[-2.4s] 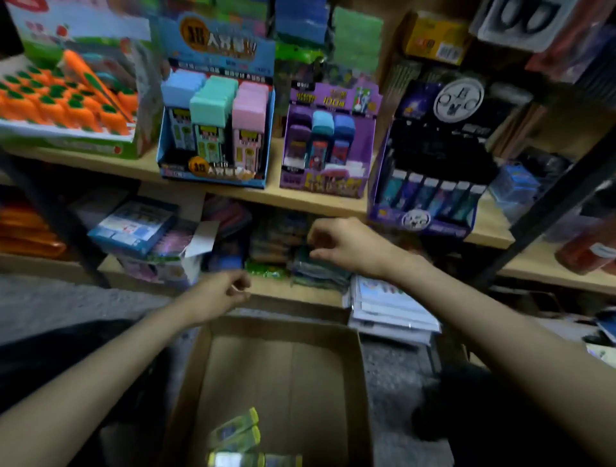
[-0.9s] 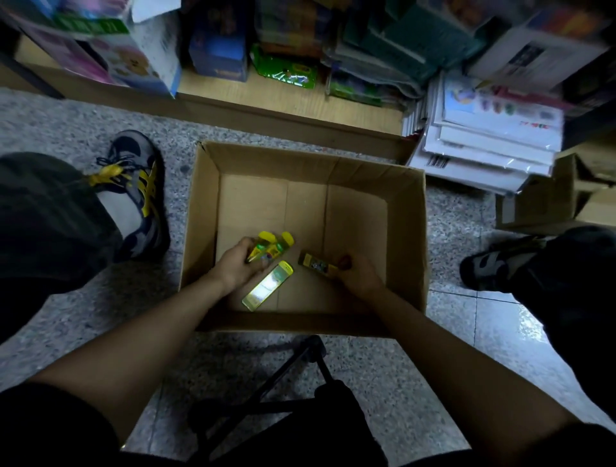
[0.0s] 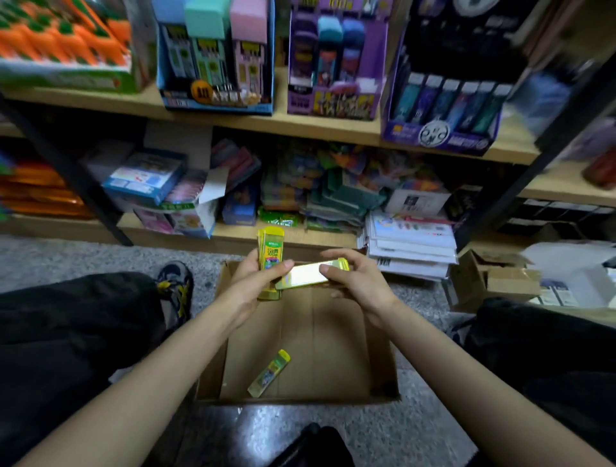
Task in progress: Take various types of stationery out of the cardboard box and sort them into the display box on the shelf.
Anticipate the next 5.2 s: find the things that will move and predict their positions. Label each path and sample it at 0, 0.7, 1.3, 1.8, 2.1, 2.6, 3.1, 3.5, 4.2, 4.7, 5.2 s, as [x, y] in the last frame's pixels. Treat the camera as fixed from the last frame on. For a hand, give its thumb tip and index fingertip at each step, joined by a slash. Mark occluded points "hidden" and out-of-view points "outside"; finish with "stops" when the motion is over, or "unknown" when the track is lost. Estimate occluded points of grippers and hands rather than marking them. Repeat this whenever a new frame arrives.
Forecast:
yellow pencil lead case: [312, 273] [342, 160] outside [369, 46] [372, 25] [372, 25] [372, 25] hidden hidden hidden hidden
yellow pencil lead case: [273, 258] [312, 155] [297, 28] [314, 42] [323, 34] [366, 17] outside [375, 1] hidden hidden hidden
yellow pencil lead case: [262, 256] [271, 151] [283, 22] [301, 32] [309, 24] [338, 31] [326, 42] [327, 40] outside outside [374, 11]
left hand: [291, 262]/[283, 254] [326, 178]/[325, 164] [298, 70]/[305, 80] [317, 80]/[324, 88] [327, 76]/[332, 82] [340, 70]/[349, 80] [324, 74]/[337, 85] [327, 73]/[334, 83] [335, 82]/[328, 65] [326, 110]/[325, 81] [315, 102]/[319, 83]
right hand: [319, 268]/[319, 255] [357, 138]/[351, 127] outside [379, 33]/[378, 17] outside/[369, 1] [370, 54]/[367, 38] outside [379, 13]/outside outside [375, 13]/outside [368, 20]/[364, 4]

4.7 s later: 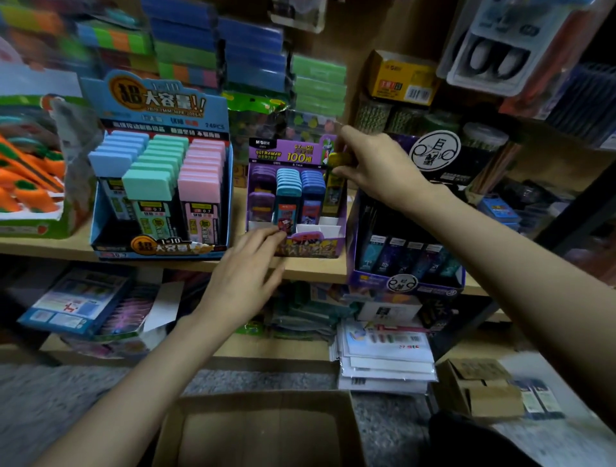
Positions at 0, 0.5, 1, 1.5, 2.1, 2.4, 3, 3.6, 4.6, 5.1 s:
yellow pencil lead case: [334, 185] [332, 200] hidden hidden hidden hidden hidden hidden hidden hidden
yellow pencil lead case: outside outside outside outside outside outside outside [266, 446] [337, 271] [346, 269]
purple pencil lead case with black cap: hidden hidden hidden hidden hidden [335, 457] [324, 444] [309, 446] [467, 249] [454, 257]
large open cardboard box: [262, 433] [262, 433] [262, 433] [262, 433] outside outside [290, 418] stops
left hand: [287, 262]/[285, 228] [272, 266]/[278, 242] outside outside outside outside outside [269, 432]/[272, 439] [336, 255]/[347, 251] [343, 253]/[356, 251]
right hand: [335, 169]/[339, 145] [327, 180]/[324, 163] [313, 456]/[313, 453] outside outside outside [327, 458]/[332, 443] [304, 451]/[312, 445] [468, 243]/[471, 245] [453, 256]/[459, 255]

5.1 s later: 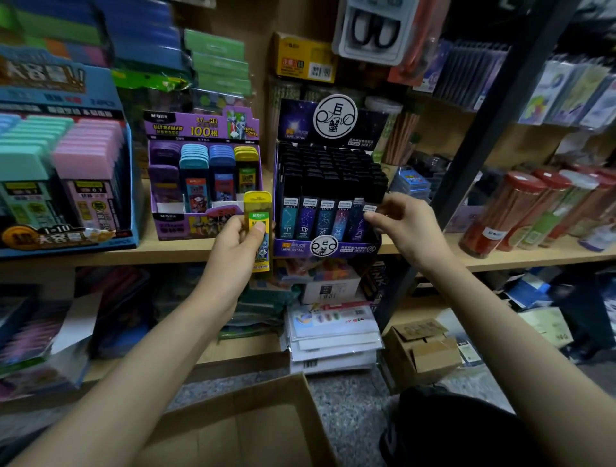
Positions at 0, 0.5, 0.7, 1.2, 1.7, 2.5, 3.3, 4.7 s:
yellow pencil lead case: [258, 231] [259, 236] [252, 241] [245, 158] [248, 158] [252, 144] [248, 174] [247, 175]
left hand: [258, 219]/[270, 215] [261, 225]/[271, 223] [254, 230]/[265, 225] [195, 226]/[188, 195] [187, 237]/[187, 200] [182, 198]/[180, 165] [214, 190]/[204, 146] [319, 169]/[285, 148]
right hand: [365, 213]/[370, 211] [362, 201]/[378, 209] [299, 194]/[297, 195] [249, 134]/[253, 128] [242, 135]/[247, 127] [257, 119]/[256, 109] [244, 159]/[244, 140] [366, 167]/[377, 146]

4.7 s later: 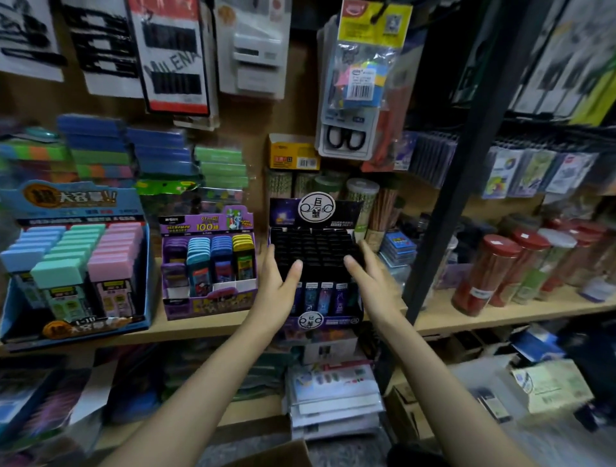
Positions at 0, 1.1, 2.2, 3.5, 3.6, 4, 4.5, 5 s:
left hand: [300, 259]/[274, 237] [298, 238]/[295, 223] [275, 280]/[262, 252] [282, 299]/[269, 298] [282, 297]/[269, 299] [282, 322]/[262, 308] [286, 311]/[273, 309] [266, 312]/[253, 304]
right hand: [340, 255]/[350, 233] [322, 244]/[322, 227] [317, 230]/[318, 207] [338, 300]/[349, 300] [337, 300]/[350, 302] [340, 318]/[359, 298] [348, 304]/[349, 289] [353, 302]/[369, 284]

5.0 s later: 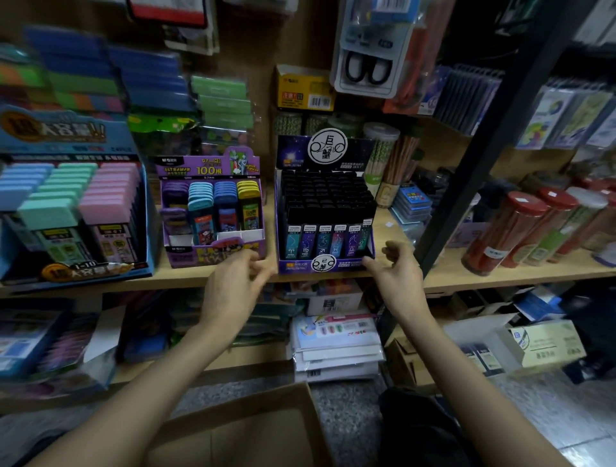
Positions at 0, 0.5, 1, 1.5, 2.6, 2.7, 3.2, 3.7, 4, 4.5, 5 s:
blue display box of pastel lead cases: [73, 202] [73, 202] [73, 202] [73, 202] [73, 202] [73, 202] [73, 202] [73, 202] [73, 202] [91, 204] [100, 206]
left hand: [273, 263]/[260, 255] [207, 259]/[170, 230] [196, 272]/[170, 229] [173, 249]/[157, 230] [179, 242]/[180, 223] [180, 243]/[179, 223] [190, 247]/[181, 230] [183, 232]/[177, 213] [66, 268]/[38, 250] [61, 268]/[13, 230] [71, 274]/[23, 224]
right hand: [365, 256]/[382, 239] [226, 250]/[265, 212] [231, 259]/[266, 239] [244, 247]/[261, 219] [193, 207]/[204, 196] [196, 209]/[202, 202] [226, 209]/[233, 175] [230, 232]/[231, 199] [127, 274]/[129, 254] [103, 259]/[150, 234] [123, 273]/[153, 247]

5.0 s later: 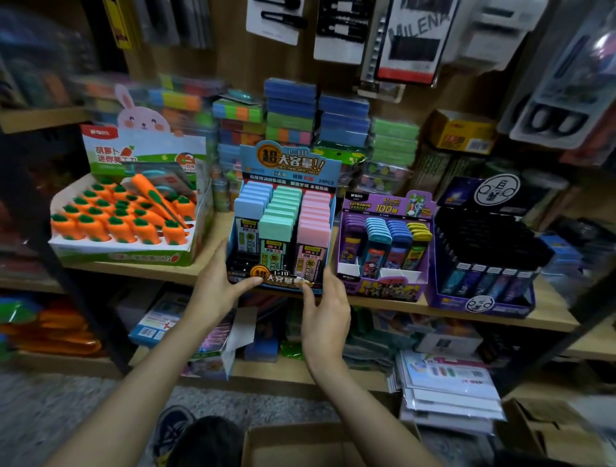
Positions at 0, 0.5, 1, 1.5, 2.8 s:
left hand: [264, 275]/[235, 229] [269, 277]/[239, 236] [272, 277]/[235, 236] [260, 233]/[229, 197] [262, 203]/[265, 185]
right hand: [306, 282]/[327, 263] [340, 288]/[352, 280] [345, 262]/[362, 240] [330, 241]/[340, 210] [283, 208]/[288, 193]

